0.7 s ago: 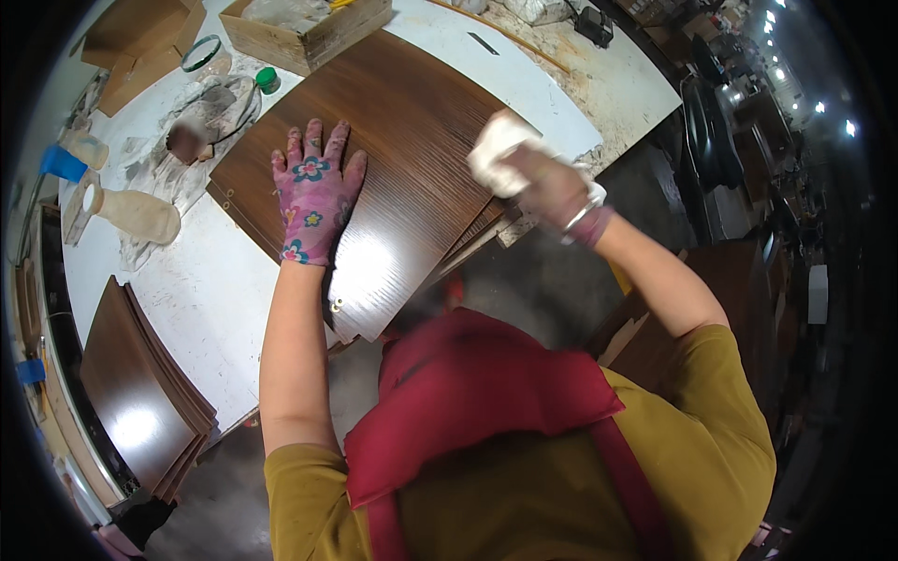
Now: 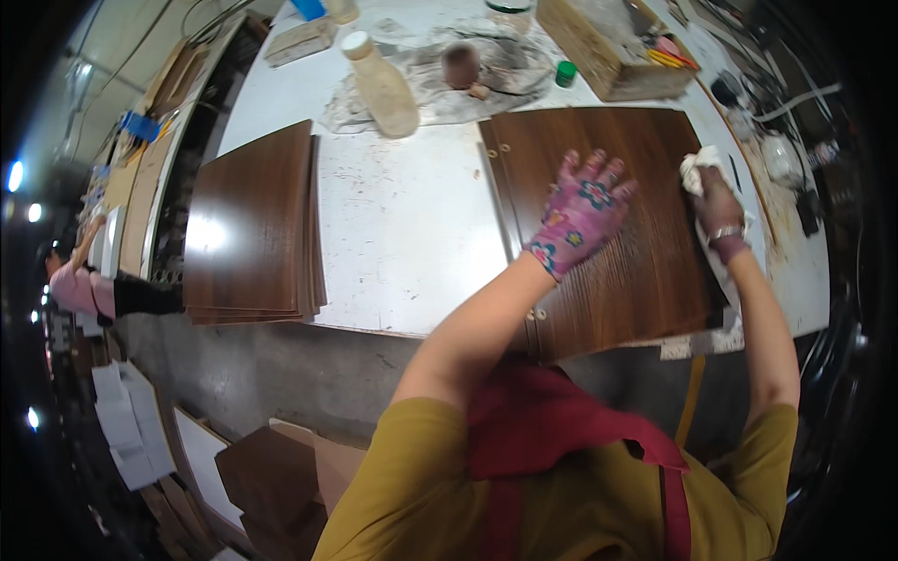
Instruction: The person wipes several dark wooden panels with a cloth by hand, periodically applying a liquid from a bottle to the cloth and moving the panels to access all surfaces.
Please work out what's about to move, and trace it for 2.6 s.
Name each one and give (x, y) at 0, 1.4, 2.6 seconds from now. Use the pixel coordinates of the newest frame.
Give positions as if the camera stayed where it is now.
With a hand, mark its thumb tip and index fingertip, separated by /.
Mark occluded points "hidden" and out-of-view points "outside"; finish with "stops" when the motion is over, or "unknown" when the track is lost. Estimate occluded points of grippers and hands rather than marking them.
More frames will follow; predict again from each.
white cloth: (706, 174) (679, 126) (748, 214)
left hand: (617, 201)/(627, 179) (610, 286)/(633, 261) (490, 191)/(492, 193)
right hand: (684, 188)/(681, 168) (647, 127)/(648, 121) (686, 277)/(686, 256)

